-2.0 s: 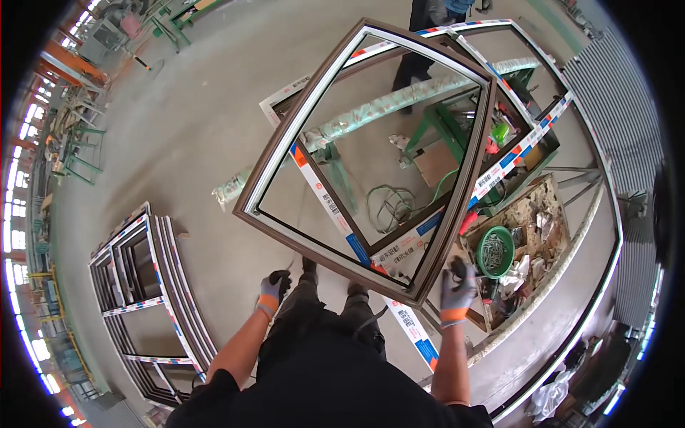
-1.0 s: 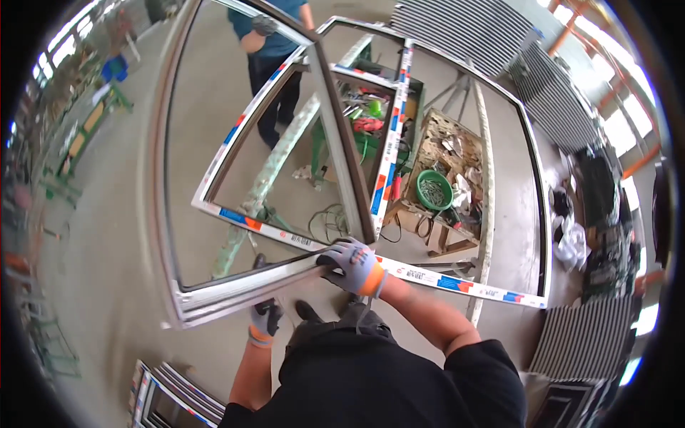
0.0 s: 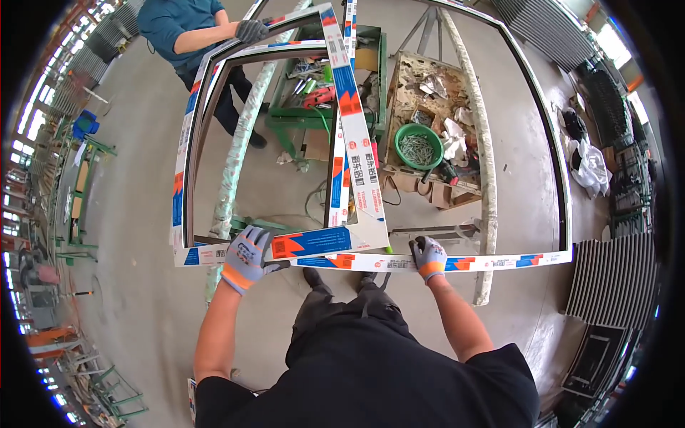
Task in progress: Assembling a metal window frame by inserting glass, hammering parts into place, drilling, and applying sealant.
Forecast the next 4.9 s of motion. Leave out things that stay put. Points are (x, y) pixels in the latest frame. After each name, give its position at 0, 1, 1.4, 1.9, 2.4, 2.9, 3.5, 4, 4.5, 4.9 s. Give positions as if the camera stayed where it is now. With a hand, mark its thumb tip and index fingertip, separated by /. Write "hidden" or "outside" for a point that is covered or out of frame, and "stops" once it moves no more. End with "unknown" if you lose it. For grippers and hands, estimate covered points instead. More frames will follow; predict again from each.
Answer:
small metal window sash with printed tape: (273, 144) (269, 168) (271, 164) (267, 156) (244, 156) (229, 159) (248, 166) (269, 172) (268, 167) (269, 156)
orange mallet with wooden handle: hidden hidden hidden hidden hidden (472, 151) (449, 117) (402, 138) (359, 262) (357, 268)
left hand: (282, 265)/(269, 232) (258, 264)/(256, 239) (260, 262)/(256, 239) (254, 257)/(250, 241) (237, 245)/(236, 244) (236, 254)/(234, 251) (245, 251)/(245, 247) (254, 249)/(251, 240) (267, 227)/(262, 225) (266, 227)/(261, 223)
right hand: (414, 243)/(419, 240) (425, 243)/(429, 245) (423, 245)/(428, 246) (412, 249)/(419, 252) (431, 171)/(437, 174) (470, 159)/(472, 161) (451, 119)/(456, 115) (401, 137)/(400, 145) (349, 279)/(351, 282) (348, 289)/(354, 292)

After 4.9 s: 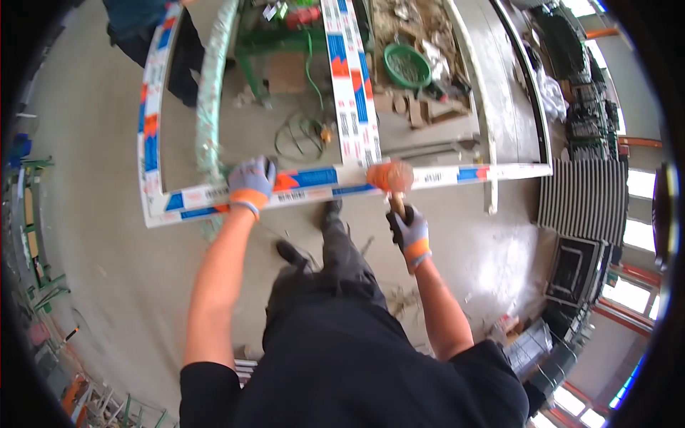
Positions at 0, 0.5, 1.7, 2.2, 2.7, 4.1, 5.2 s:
small metal window sash with printed tape: (252, 86) (248, 95) (239, 120) (234, 110) (233, 115) (253, 95) (257, 74)
orange mallet with wooden handle: (394, 190) (392, 185) (376, 185) (295, 193) (245, 193) (437, 189) (431, 156)
left hand: (273, 165)/(263, 163) (278, 163)/(267, 169) (280, 162)/(271, 169) (291, 166)/(280, 170) (297, 159)/(292, 162) (235, 180)/(228, 178) (258, 181)/(249, 173)
right hand: (390, 215)/(394, 217) (391, 210)/(395, 211) (389, 208)/(388, 210) (350, 193)/(349, 197) (315, 172)/(319, 183) (419, 219)/(416, 214) (409, 191)/(416, 191)

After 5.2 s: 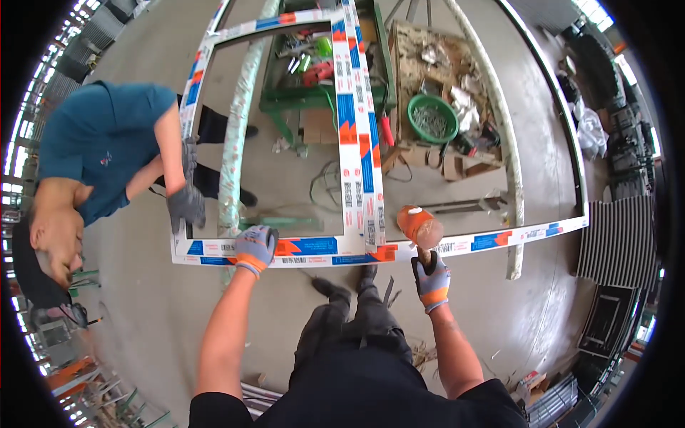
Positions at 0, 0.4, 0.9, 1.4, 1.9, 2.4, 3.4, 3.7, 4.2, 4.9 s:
small metal window sash with printed tape: (273, 134) (261, 131) (262, 123) (259, 127) (254, 155) (259, 192) (257, 217) (259, 217) (254, 222) (254, 223)
orange mallet with wooden handle: (422, 235) (405, 213) (410, 213) (419, 211) (395, 122) (271, 91) (351, 43) stops
left hand: (271, 237)/(264, 228) (280, 231)/(273, 225) (282, 238)/(273, 235) (282, 234)/(270, 231) (284, 274)/(271, 272) (291, 316)/(279, 313) (279, 334)/(269, 335) (275, 333)/(265, 336) (268, 332)/(260, 333) (268, 334)/(260, 336)
right hand: (414, 259)/(422, 258) (412, 228)/(423, 230) (412, 234)/(423, 236) (417, 228)/(426, 232) (398, 141)/(401, 140) (279, 99)/(278, 91) (437, 209)/(440, 212) (433, 208)/(435, 210) stops

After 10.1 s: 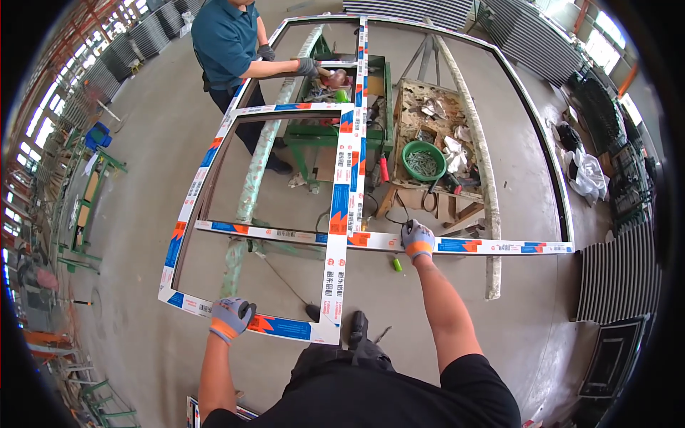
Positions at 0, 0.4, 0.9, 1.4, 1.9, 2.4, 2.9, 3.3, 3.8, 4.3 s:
small metal window sash with printed tape: (263, 212) (265, 212) (265, 209) (267, 199) (264, 191) (264, 188) (272, 143) (287, 138) (286, 141) (287, 135)
left hand: (251, 308)/(244, 310) (251, 306)/(242, 309) (251, 304)/(242, 307) (252, 291)/(245, 295) (254, 288)/(246, 290) (255, 284)/(248, 285) (266, 217)/(259, 219) (271, 216)/(265, 214) (265, 222)/(259, 222) (269, 213)/(263, 214)

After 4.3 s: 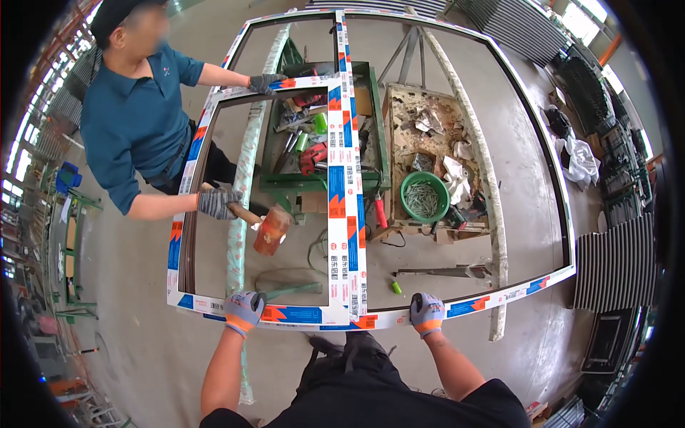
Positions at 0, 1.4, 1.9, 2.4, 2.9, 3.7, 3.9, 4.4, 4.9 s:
small metal window sash with printed tape: (264, 198) (269, 232) (266, 213) (270, 199) (268, 199) (269, 209) (274, 216) (266, 228) (267, 230)
orange mallet with wooden handle: (260, 225) (260, 225) (260, 225) (312, 266) (373, 289) (399, 340) (390, 347) (355, 328) (306, 360)
left hand: (263, 300)/(256, 300) (270, 298)/(264, 298) (273, 299)/(266, 297) (275, 299)/(267, 301) (275, 297)/(269, 300) (278, 295)/(270, 297) (276, 289)/(267, 290) stops
right hand: (415, 303)/(417, 301) (419, 298)/(422, 295) (417, 292)/(418, 289) (314, 285)/(320, 247) (361, 291)/(378, 286) (400, 337)/(401, 328) (393, 346)/(393, 340) (360, 350)/(363, 345) (323, 366)/(330, 351)

